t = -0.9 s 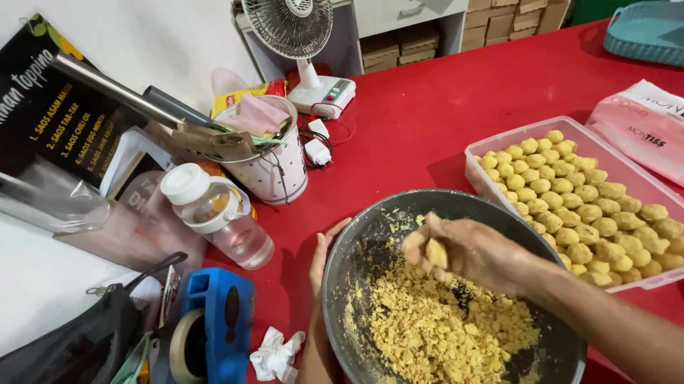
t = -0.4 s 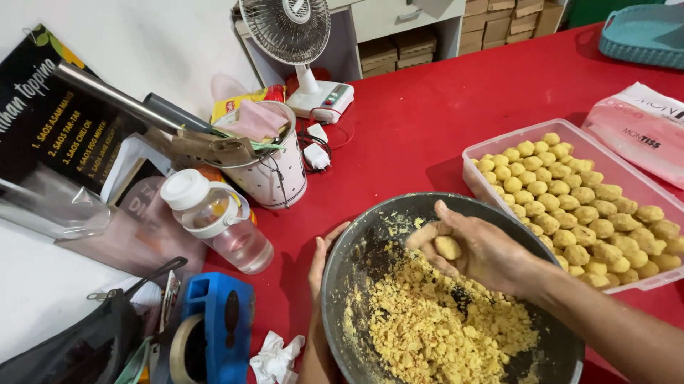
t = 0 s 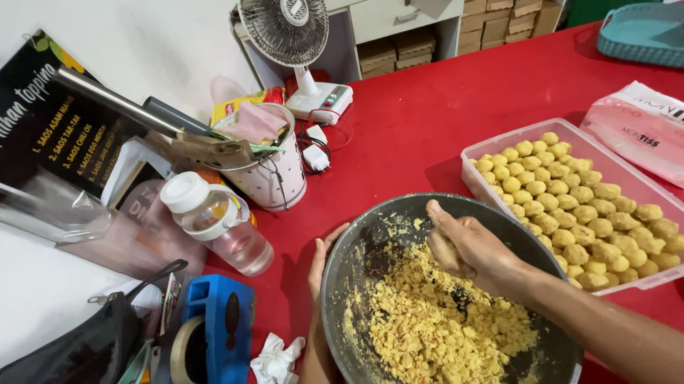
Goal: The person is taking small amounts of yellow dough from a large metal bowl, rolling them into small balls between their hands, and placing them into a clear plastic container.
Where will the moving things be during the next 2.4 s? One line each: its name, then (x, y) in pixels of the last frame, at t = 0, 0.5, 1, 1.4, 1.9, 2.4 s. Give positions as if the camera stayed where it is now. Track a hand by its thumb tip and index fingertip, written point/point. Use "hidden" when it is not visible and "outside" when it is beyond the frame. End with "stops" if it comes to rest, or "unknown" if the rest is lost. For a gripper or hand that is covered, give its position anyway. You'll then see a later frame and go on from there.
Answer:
small yellow dough ball: (445, 250) (433, 225) (438, 246) (425, 253) (431, 257) (425, 251)
right hand: (432, 203)/(444, 260) (415, 222)/(425, 251) (429, 209)/(435, 256) (430, 251)/(405, 243) (434, 260)/(432, 246) (436, 257)/(430, 250)

